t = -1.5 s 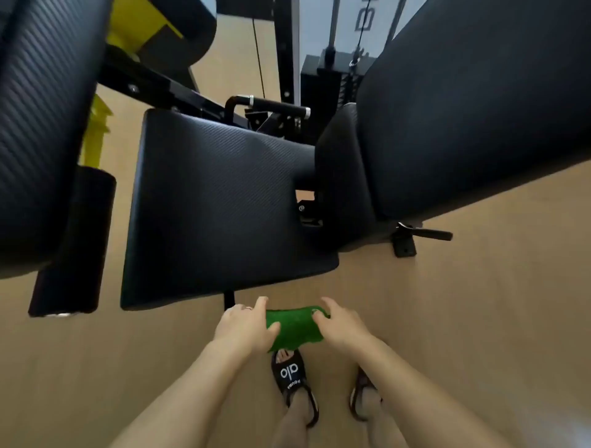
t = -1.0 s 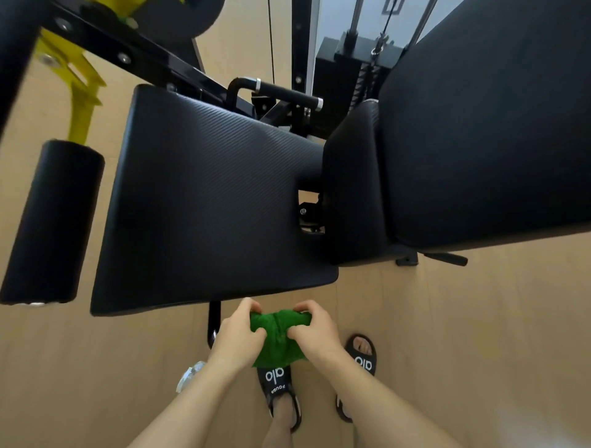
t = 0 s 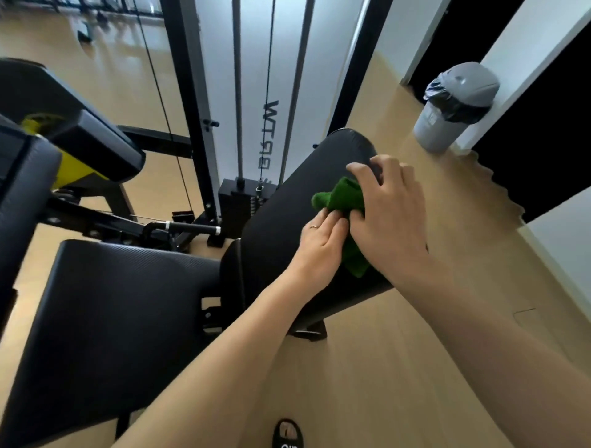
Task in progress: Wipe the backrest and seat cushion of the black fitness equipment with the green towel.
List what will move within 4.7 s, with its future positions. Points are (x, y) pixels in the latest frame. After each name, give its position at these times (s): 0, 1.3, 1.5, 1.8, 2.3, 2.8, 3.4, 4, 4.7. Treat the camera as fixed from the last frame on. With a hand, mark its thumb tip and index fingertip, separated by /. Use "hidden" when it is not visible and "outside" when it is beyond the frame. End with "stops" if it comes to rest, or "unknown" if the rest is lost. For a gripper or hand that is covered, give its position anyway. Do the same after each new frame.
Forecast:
green towel: (345, 211) (365, 186) (369, 188) (344, 151) (366, 169) (363, 158) (368, 167) (373, 181) (390, 209)
left hand: (344, 215)/(354, 207) (380, 192)/(372, 194) (399, 199)/(384, 175) (364, 144)/(360, 127) (385, 174)/(389, 155) (387, 171)/(391, 177) (389, 169)/(391, 172) (393, 180)/(392, 185) (412, 212)/(412, 217)
right hand: (355, 205)/(356, 162) (408, 145)/(390, 132) (422, 148)/(403, 136) (415, 146)/(410, 125) (411, 178)/(381, 186) (431, 189)/(388, 193) (425, 221)/(390, 231) (424, 222)/(389, 227) (444, 225)/(385, 223)

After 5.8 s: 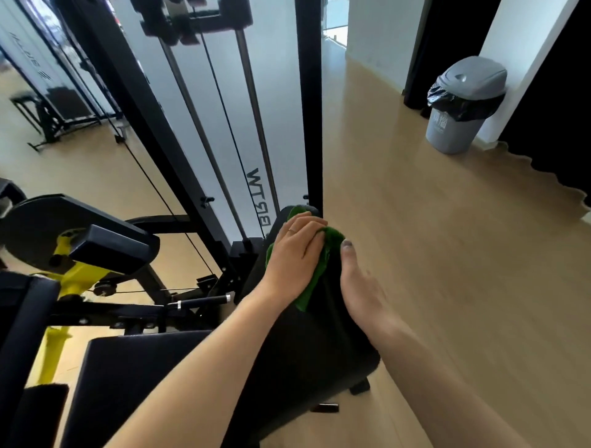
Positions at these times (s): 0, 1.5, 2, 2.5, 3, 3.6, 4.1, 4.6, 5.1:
green towel: (309, 254) (343, 303) (346, 340) (330, 376) (329, 370) (329, 356) (298, 312) (277, 245) (279, 257)
left hand: (316, 229)/(325, 229) (342, 276)/(353, 273) (356, 335)/(368, 344) (335, 385)/(342, 370) (315, 358)/(328, 347) (299, 340)/(314, 343) (281, 288)/(284, 274) (265, 228)/(276, 229) (269, 236)/(276, 232)
right hand: (341, 240)/(326, 256) (381, 285)/(341, 282) (377, 271)/(346, 267) (350, 289)/(344, 264) (361, 288)/(344, 265) (338, 283)/(338, 258) (295, 237)/(317, 219) (299, 206)/(306, 194) (296, 207)/(306, 195)

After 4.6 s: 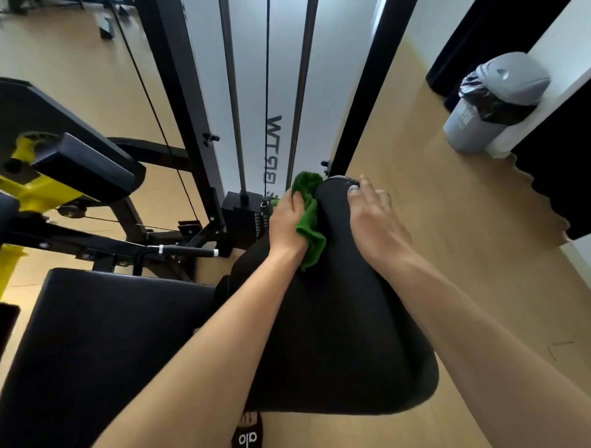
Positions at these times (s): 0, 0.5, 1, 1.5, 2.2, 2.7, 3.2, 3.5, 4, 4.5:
green towel: (307, 218) (305, 232) (312, 261) (307, 199) (338, 337) (308, 321) (318, 377) (265, 389) (306, 376) (328, 359)
left hand: (298, 195)/(308, 198) (300, 206)/(305, 202) (319, 252)/(316, 228) (309, 173)/(321, 184) (337, 321)/(347, 315) (300, 311)/(306, 311) (296, 373)/(308, 362) (244, 390)/(261, 389) (270, 386)/(286, 382) (308, 344)/(325, 349)
right hand: (361, 182)/(364, 167) (356, 182)/(364, 168) (357, 187)/(364, 172) (363, 183)/(364, 168) (368, 194)/(363, 179) (369, 191)/(359, 183) (376, 272)/(385, 235) (376, 274)/(385, 236) (381, 278)/(386, 241) (359, 268)/(382, 231)

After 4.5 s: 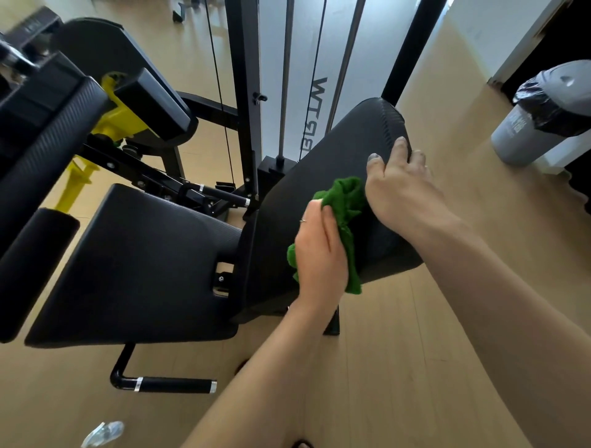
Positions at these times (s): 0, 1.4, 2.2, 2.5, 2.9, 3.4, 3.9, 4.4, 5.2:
green towel: (339, 229) (321, 149) (286, 181) (280, 187) (289, 171) (245, 248) (257, 204) (253, 218) (255, 206)
left hand: (324, 212)/(337, 223) (315, 128)/(319, 139) (259, 155)/(288, 158) (240, 165)/(259, 175) (198, 264)/(188, 244) (198, 313)/(186, 271) (193, 319)/(185, 271) stops
right hand: (378, 154)/(403, 136) (365, 102)/(374, 93) (274, 176)/(278, 158) (270, 208)/(280, 178) (285, 180)/(289, 165) (237, 266)/(237, 246) (254, 222)/(257, 208) (249, 230)/(254, 217) (251, 212)/(259, 204)

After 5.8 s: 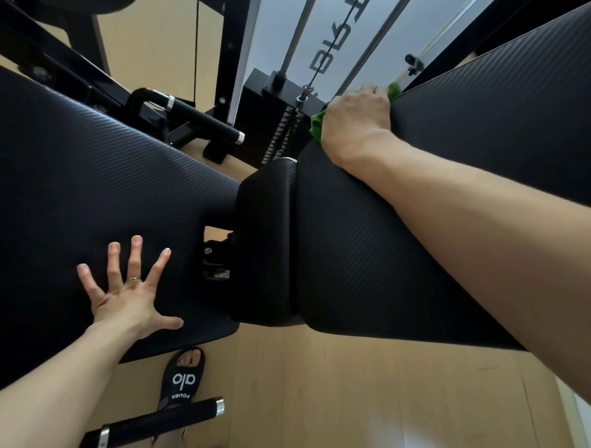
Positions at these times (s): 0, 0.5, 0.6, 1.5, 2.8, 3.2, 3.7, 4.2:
green towel: (344, 115) (308, 131) (295, 155) (525, 297) (287, 274) (284, 181) (283, 231) (285, 168)
left hand: (192, 329)/(164, 249) (190, 326)/(162, 247) (189, 327)/(162, 248) (324, 287)/(308, 268) (233, 253)/(242, 253) (178, 275)/(156, 240) (174, 271)/(156, 240) (173, 273)/(157, 242)
right hand: (340, 121)/(350, 112) (290, 167)/(290, 147) (283, 192)/(281, 170) (540, 336)/(531, 297) (281, 298)/(278, 280) (273, 196)/(280, 186) (275, 254)/(284, 249) (276, 187)/(290, 184)

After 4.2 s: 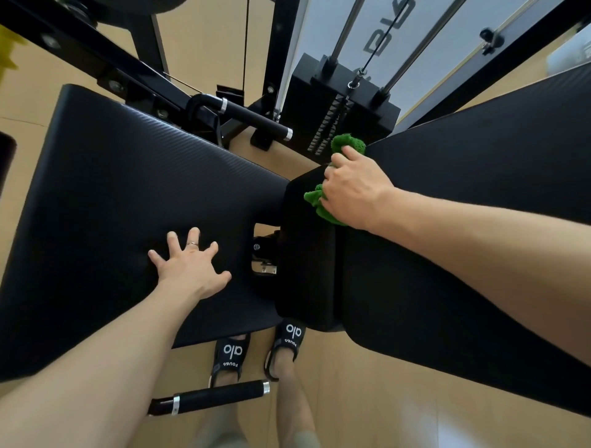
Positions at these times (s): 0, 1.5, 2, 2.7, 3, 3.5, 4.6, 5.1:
green towel: (334, 176) (306, 212) (308, 183) (284, 195) (280, 198) (313, 172) (273, 244) (292, 295)
left hand: (228, 271)/(214, 241) (233, 224)/(211, 181) (230, 239)/(203, 181) (230, 239)/(205, 181) (231, 240)/(204, 181) (231, 239)/(204, 180) (230, 240)/(205, 181) (220, 296)/(209, 246)
right hand: (324, 195)/(338, 190) (297, 223)/(300, 206) (308, 212)/(305, 188) (282, 221)/(282, 215) (276, 210)/(280, 208) (329, 176)/(334, 164) (274, 282)/(278, 276) (308, 335)/(306, 331)

